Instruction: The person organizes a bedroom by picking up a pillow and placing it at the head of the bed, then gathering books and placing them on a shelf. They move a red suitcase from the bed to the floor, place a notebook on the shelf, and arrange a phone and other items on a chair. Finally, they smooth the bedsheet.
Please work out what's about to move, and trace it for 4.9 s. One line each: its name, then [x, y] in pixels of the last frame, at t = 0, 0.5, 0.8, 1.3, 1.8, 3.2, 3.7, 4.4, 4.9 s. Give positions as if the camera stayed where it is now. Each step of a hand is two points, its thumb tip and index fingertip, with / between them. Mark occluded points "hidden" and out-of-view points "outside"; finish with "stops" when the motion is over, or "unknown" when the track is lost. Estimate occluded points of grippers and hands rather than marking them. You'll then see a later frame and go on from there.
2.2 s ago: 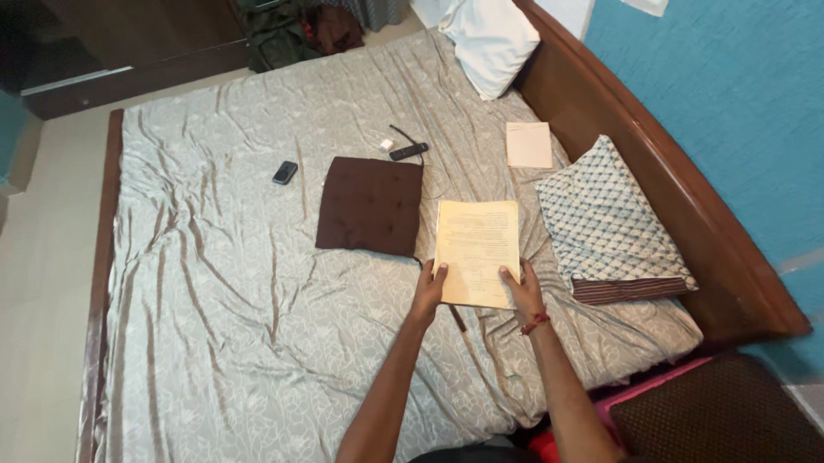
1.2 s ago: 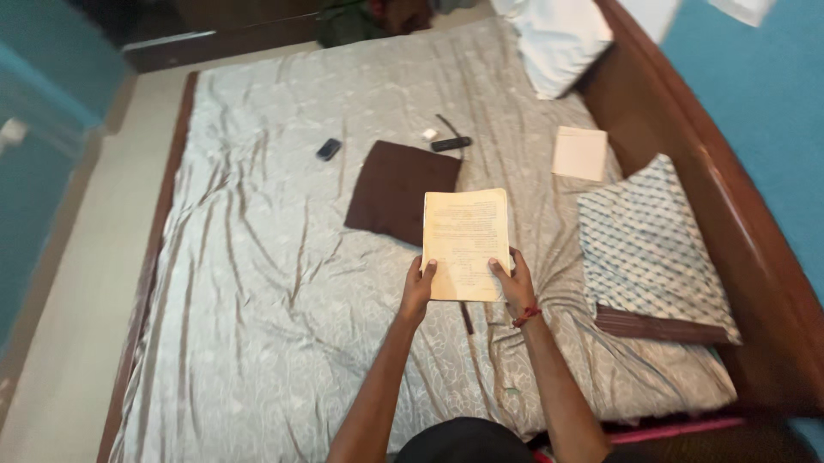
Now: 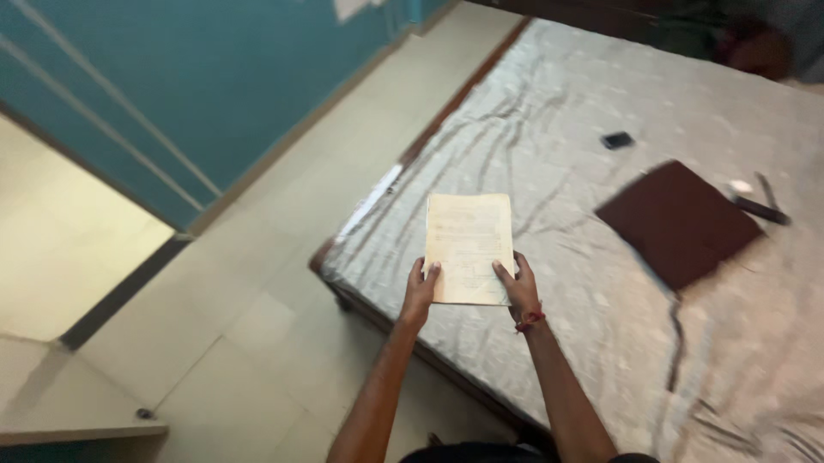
worn yellowed coverless book: [469, 248] [393, 205] [370, 179] [323, 143] [280, 103] outside outside outside outside
left hand: [436, 264]/[435, 259] [370, 226]/[370, 221] [350, 203]/[349, 202] [303, 163]/[306, 163] [259, 118]/[267, 120] [322, 11]/[328, 12] outside outside outside
right hand: [494, 264]/[499, 253] [418, 215]/[423, 202] [394, 187]/[398, 174] [345, 152]/[353, 140] [297, 116]/[312, 109] [345, 8]/[358, 4] outside outside outside

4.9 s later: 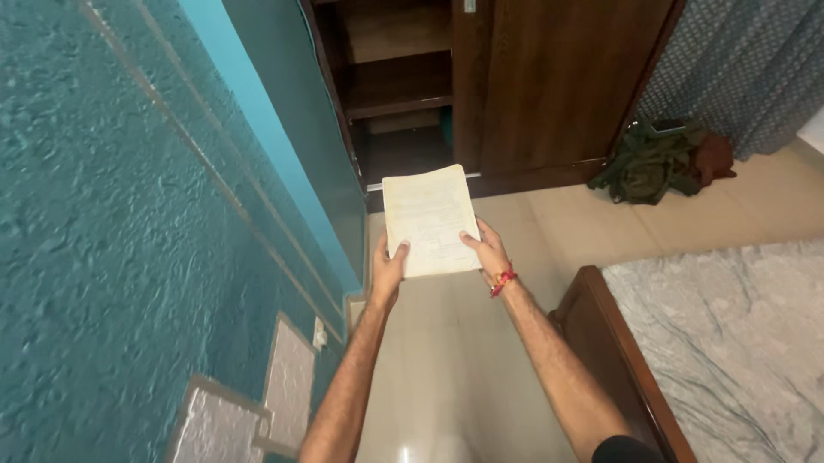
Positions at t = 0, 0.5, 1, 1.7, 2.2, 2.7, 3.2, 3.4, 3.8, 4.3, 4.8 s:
worn yellowed coverless book: [431, 221] [419, 151] [399, 92] [389, 56] [377, 18] outside outside outside outside stops
left hand: [406, 242]/[396, 227] [400, 162]/[388, 149] [385, 100]/[373, 93] [374, 62]/[365, 55] [362, 23]/[354, 16] outside outside outside outside [425, 22]/[425, 19] [466, 32]/[466, 29]
right hand: [460, 234]/[462, 215] [441, 152]/[444, 138] [416, 88]/[419, 78] [403, 56]/[406, 45] [392, 17]/[393, 10] outside outside outside outside [453, 27]/[461, 16] [507, 45]/[518, 36]

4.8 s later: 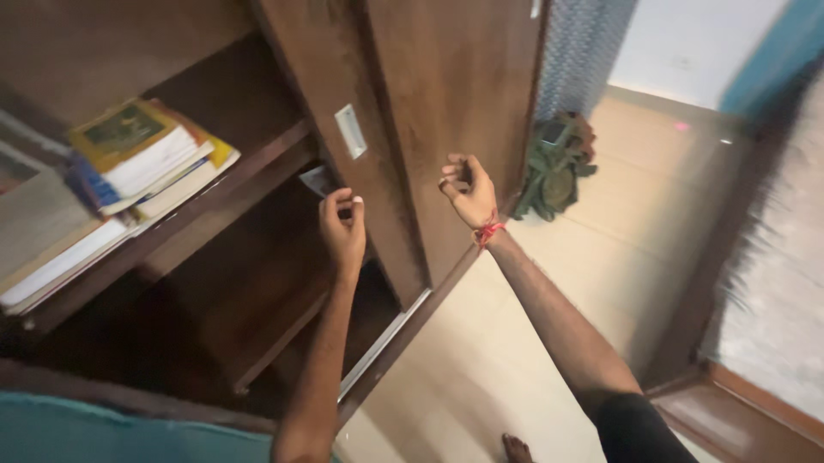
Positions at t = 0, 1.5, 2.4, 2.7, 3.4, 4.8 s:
left hand: [358, 200]/[352, 193] [493, 184]/[485, 168] outside outside outside outside
right hand: [444, 183]/[452, 159] [594, 195]/[614, 172] outside outside outside outside

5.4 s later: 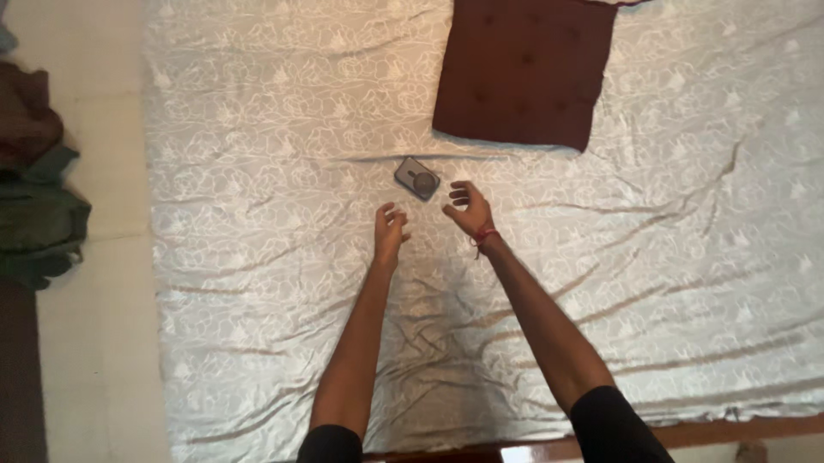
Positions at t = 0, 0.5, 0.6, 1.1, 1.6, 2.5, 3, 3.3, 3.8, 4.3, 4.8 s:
dark grey phone-like power bank: [417, 179] [416, 187] [419, 192] [421, 214] [458, 205] [603, 299] [769, 379] outside outside outside outside
left hand: [402, 212]/[393, 201] [410, 204]/[401, 200] [410, 206]/[401, 203] [423, 223]/[419, 206] [437, 226]/[436, 192] [607, 306]/[604, 292] [750, 360]/[761, 362] outside outside outside outside
right hand: [444, 205]/[452, 184] [423, 195]/[429, 176] [423, 201]/[430, 183] [435, 203]/[430, 199] [473, 218]/[482, 192] [635, 318]/[630, 290] [780, 404]/[785, 368] outside outside outside outside

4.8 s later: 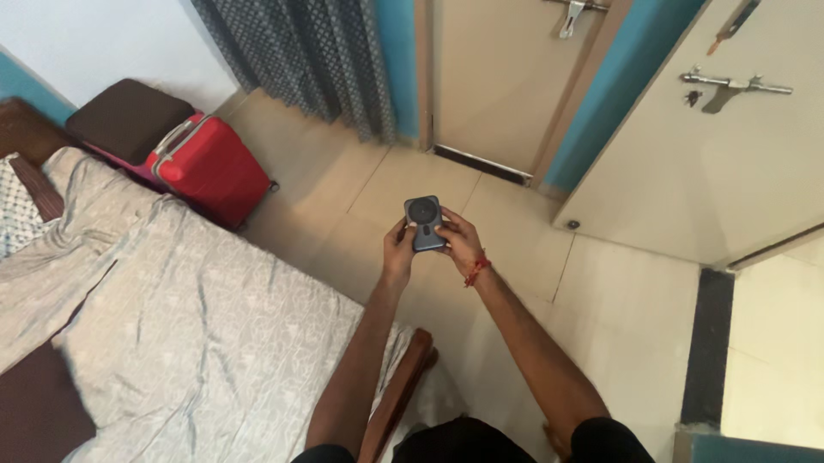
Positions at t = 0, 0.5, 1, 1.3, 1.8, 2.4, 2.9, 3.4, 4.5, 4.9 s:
dark grey phone-like power bank: [426, 224] [416, 171] [368, 127] [337, 106] [278, 81] [177, 53] [125, 46] [104, 68] [128, 127] [125, 136]
left hand: [414, 224]/[417, 214] [408, 172]/[409, 164] [358, 129]/[357, 125] [329, 112]/[325, 111] [281, 92]/[268, 87] [186, 67]/[170, 63] [140, 62]/[119, 61] [123, 86]/[102, 87] [145, 139]/[130, 137] [147, 147]/[131, 153]
right hand: [440, 229]/[438, 209] [431, 174]/[428, 156] [379, 125]/[373, 111] [347, 104]/[339, 93] [290, 80]/[283, 72] [196, 59]/[181, 45] [147, 55]/[132, 44] [130, 80]/[119, 74] [152, 134]/[153, 137] [151, 147]/[152, 146]

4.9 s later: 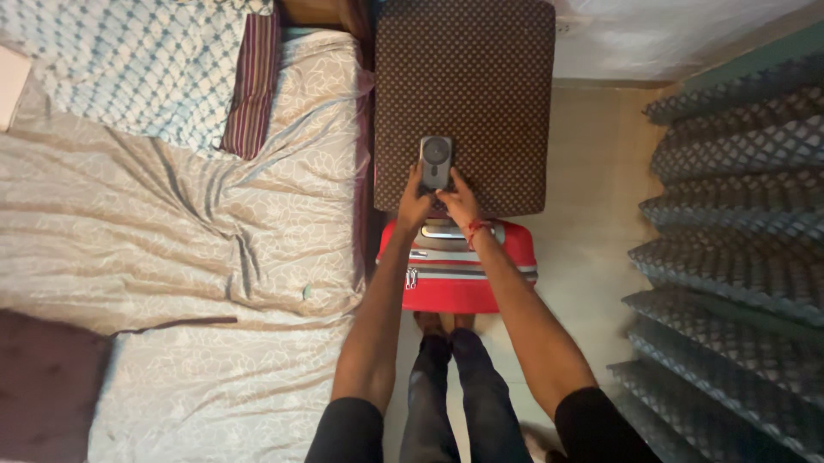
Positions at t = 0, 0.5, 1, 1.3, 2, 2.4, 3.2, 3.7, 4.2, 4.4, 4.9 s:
dark grey phone-like power bank: [435, 162] [505, 144] stops
thin cream notebook: [10, 85] [10, 85] [10, 85] [10, 85] [10, 85] [10, 85] outside outside [105, 86] [91, 68] outside
left hand: [432, 195]/[419, 162] [385, 180]/[359, 154] [249, 157]/[217, 133] [182, 132]/[154, 113] [127, 94]/[107, 89] [110, 55]/[94, 54] [108, 22]/[114, 27] [114, 37]/[120, 45] [136, 134]/[131, 126] [125, 123]/[123, 118] [191, 63]/[178, 54]
right hand: [439, 193]/[453, 171] [416, 171]/[425, 142] [288, 142]/[286, 106] [218, 115]/[212, 80] [189, 73]/[177, 37] [163, 45]/[154, 10] outside [153, 8]/outside [168, 90]/[158, 73] [175, 79]/[168, 61] [270, 32]/outside

